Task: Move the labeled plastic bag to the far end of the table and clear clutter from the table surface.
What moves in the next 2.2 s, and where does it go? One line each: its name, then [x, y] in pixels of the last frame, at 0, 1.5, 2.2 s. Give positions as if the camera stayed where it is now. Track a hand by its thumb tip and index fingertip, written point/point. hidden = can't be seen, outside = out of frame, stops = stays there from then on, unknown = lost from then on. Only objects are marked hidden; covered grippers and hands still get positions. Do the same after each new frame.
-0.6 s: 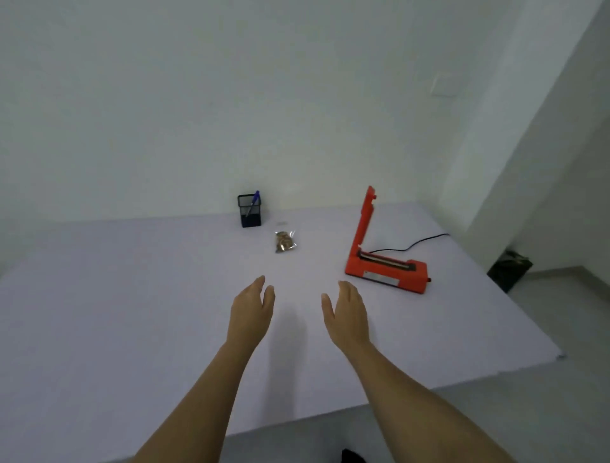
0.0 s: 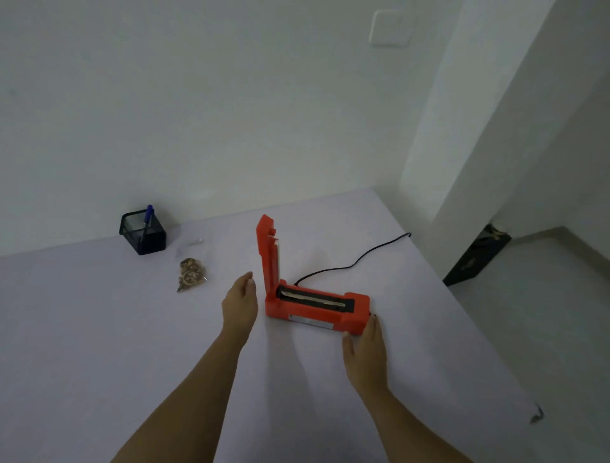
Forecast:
red heat sealer: [316, 306] [295, 225] [290, 209]
left hand: [251, 280]/[251, 275] [269, 209]/[253, 217] [264, 194]/[256, 204]
right hand: [345, 333]/[373, 315] [320, 227]/[332, 214] [312, 213]/[323, 201]

